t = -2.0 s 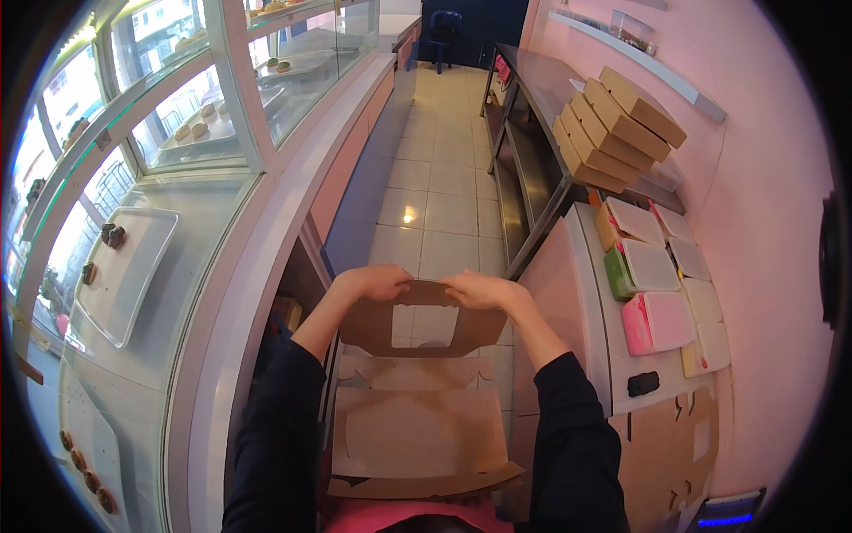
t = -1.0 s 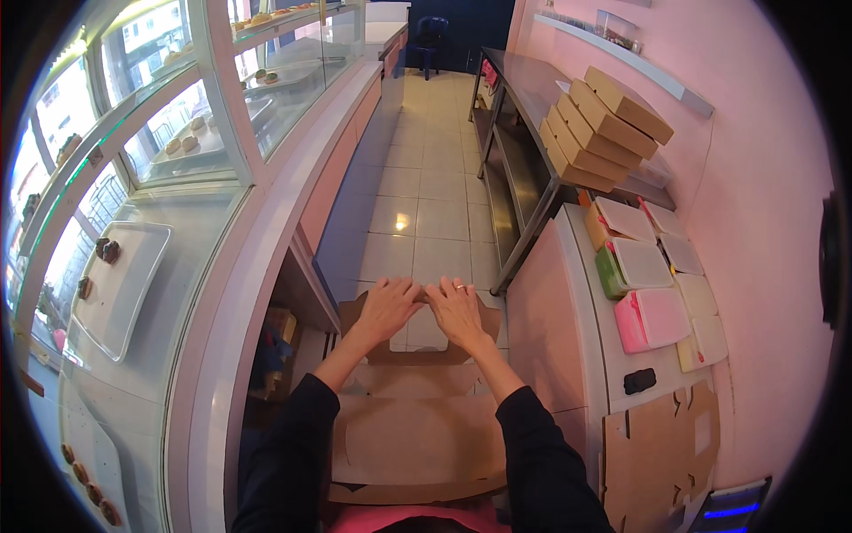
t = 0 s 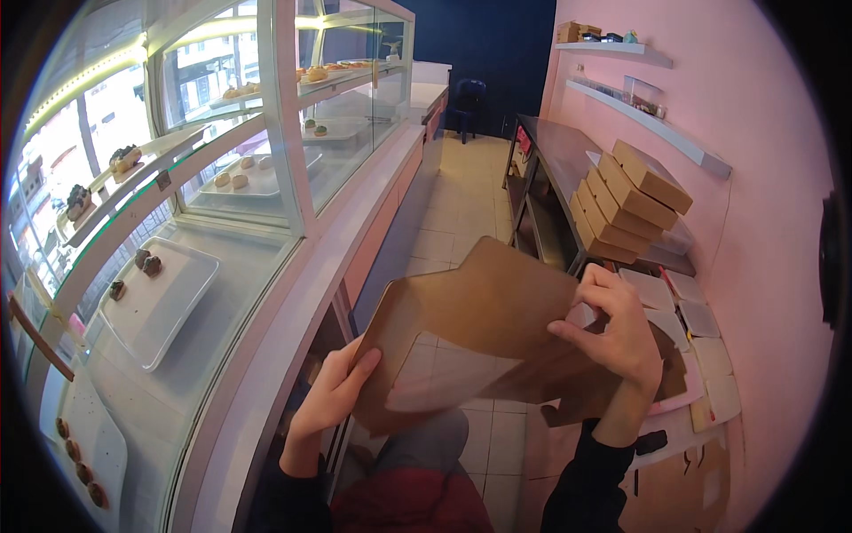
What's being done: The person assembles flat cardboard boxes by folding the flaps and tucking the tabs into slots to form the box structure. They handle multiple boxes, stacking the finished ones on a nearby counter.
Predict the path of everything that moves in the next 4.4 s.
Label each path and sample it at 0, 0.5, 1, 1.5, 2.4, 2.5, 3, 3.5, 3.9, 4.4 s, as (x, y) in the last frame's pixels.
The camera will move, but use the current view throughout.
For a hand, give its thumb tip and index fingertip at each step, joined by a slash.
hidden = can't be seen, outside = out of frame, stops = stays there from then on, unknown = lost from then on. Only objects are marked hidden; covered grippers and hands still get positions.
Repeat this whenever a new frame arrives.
brown cardboard box blank with window: (513, 340) (436, 466) (433, 475) (439, 478) (430, 473) (423, 472) (435, 470) (438, 468) (429, 466) (414, 471)
left hand: (376, 356)/(391, 348) (352, 438)/(359, 435) (355, 414)/(363, 421) (374, 428)/(371, 431) (360, 414)/(356, 412) (351, 411)/(347, 409) (355, 399)/(346, 381) (429, 439)/(431, 432) (439, 450)/(436, 419) (399, 440)/(412, 408)
right hand: (552, 331)/(580, 315) (416, 420)/(420, 398) (414, 432)/(408, 424) (417, 452)/(408, 441) (434, 396)/(436, 396) (432, 402)/(431, 401) (427, 457)/(423, 441) (423, 468)/(416, 458) (480, 428)/(471, 399) (457, 431)/(453, 421)

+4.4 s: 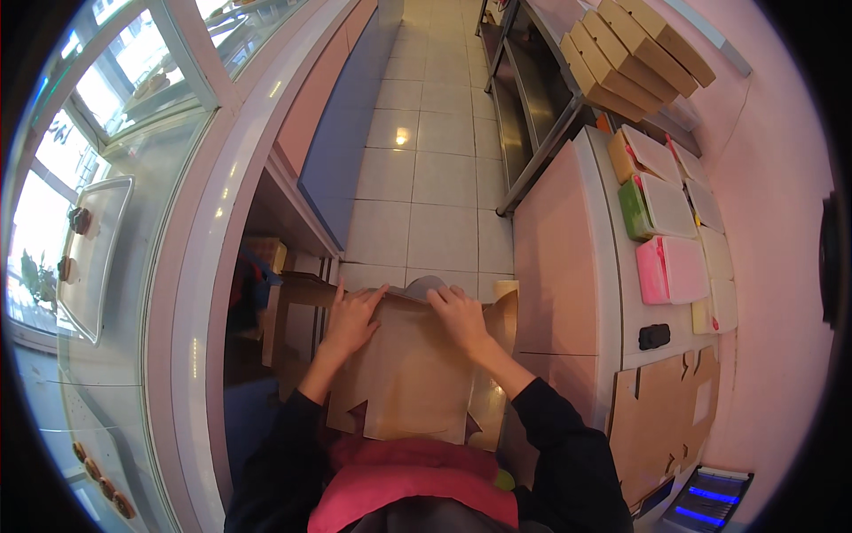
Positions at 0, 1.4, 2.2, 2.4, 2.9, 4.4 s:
brown cardboard box blank with window: (397, 362) (388, 356) (380, 354) (384, 355) (393, 329) (385, 297)
left hand: (376, 325)/(386, 284) (441, 325)/(438, 305) (440, 329)/(437, 306) (440, 329)/(438, 306) (459, 306)/(447, 277) (398, 350)/(401, 350)
right hand: (441, 309)/(435, 297) (465, 300)/(471, 290) (500, 339)/(499, 334) (514, 332)/(505, 334) (465, 374)/(477, 335) (437, 354)/(447, 324)

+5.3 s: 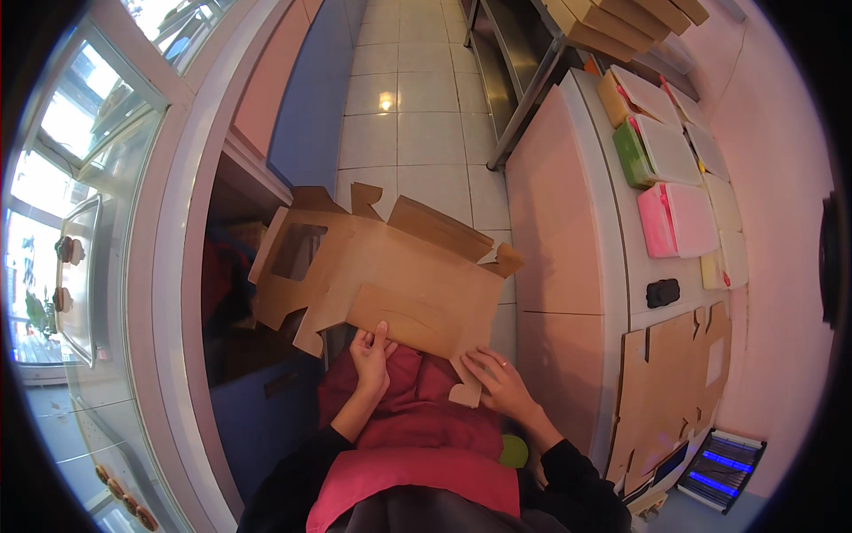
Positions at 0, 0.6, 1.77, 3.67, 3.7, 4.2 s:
brown cardboard box blank with window: (386, 282) (377, 272) (395, 283) (408, 283) stops
left hand: (381, 325)/(382, 320) (382, 327)/(380, 319) (367, 327)/(379, 325) (319, 328)/(340, 324) (318, 328)/(341, 324) (347, 319)/(350, 316)
right hand: (480, 383)/(465, 360) (458, 357)/(466, 341) (378, 330)/(379, 302) (377, 346)/(372, 335) (376, 342)/(372, 332) (375, 320)/(379, 307)

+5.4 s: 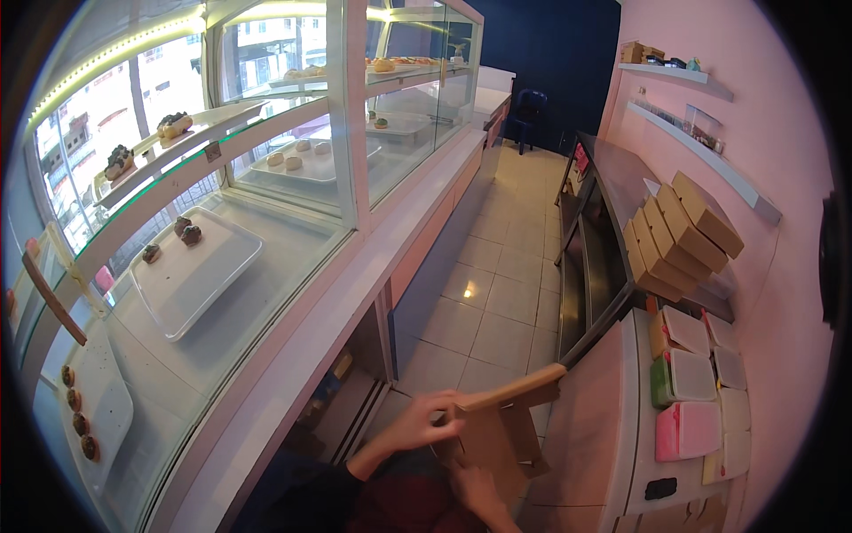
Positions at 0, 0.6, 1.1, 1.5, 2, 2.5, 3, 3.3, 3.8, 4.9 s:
brown cardboard box blank with window: (495, 433) (462, 444) (464, 441) (469, 446) (602, 411) (459, 440) (459, 450) (476, 432) (467, 445) (480, 441)
brown cardboard box blank with window: hidden hidden hidden (415, 460) (451, 455) (455, 427) stops
left hand: (462, 423)/(470, 408) (417, 430)/(418, 415) (416, 449)/(415, 418) (395, 448)/(403, 421) (388, 439)/(402, 417) (424, 405)/(417, 372) (420, 364)/(413, 345) (422, 354)/(434, 335) (429, 360)/(430, 355) (422, 475)/(423, 424)
right hand: (451, 478)/(449, 463) (411, 447)/(416, 429) (425, 461)/(426, 449) (463, 461)/(466, 448) (649, 482)/(650, 431) (385, 480)/(393, 452) (378, 481)/(386, 455) (384, 465)/(395, 443) (392, 461)/(402, 446) (466, 411)/(460, 403)

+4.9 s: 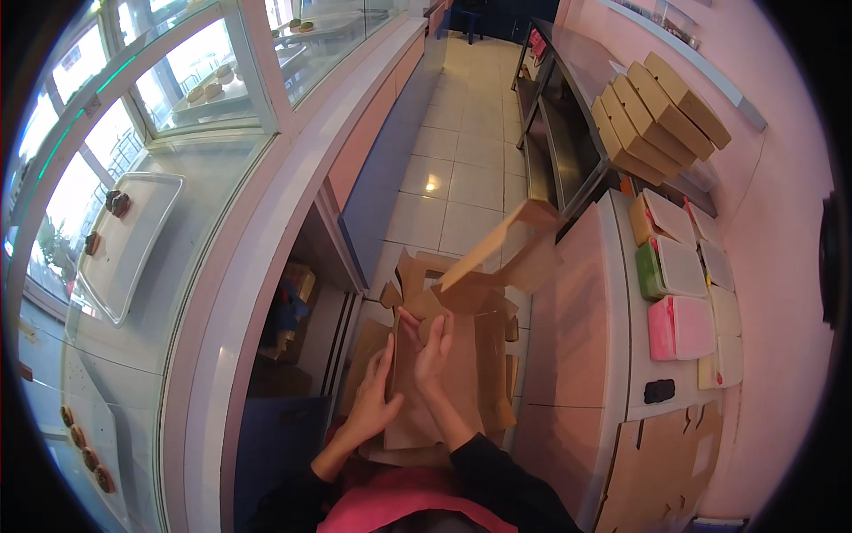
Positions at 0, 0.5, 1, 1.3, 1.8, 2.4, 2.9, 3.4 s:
brown cardboard box blank with window: (459, 349) (458, 342) (458, 362) (457, 361) (452, 369) (438, 362) (435, 351) (436, 345)
left hand: (405, 397)/(393, 339) (408, 388)/(422, 368) (441, 422)/(443, 405) (427, 381)/(424, 358) (405, 346)/(416, 334) (408, 343)/(420, 331) (409, 344)/(425, 334) (442, 385)/(432, 354)
right hand: (438, 316)/(430, 307) (428, 324)/(436, 328) (445, 341)/(455, 342) (447, 338)/(453, 340) (437, 377)/(448, 367) (420, 380)/(436, 355) (422, 380)/(430, 360) (436, 374)/(449, 361)

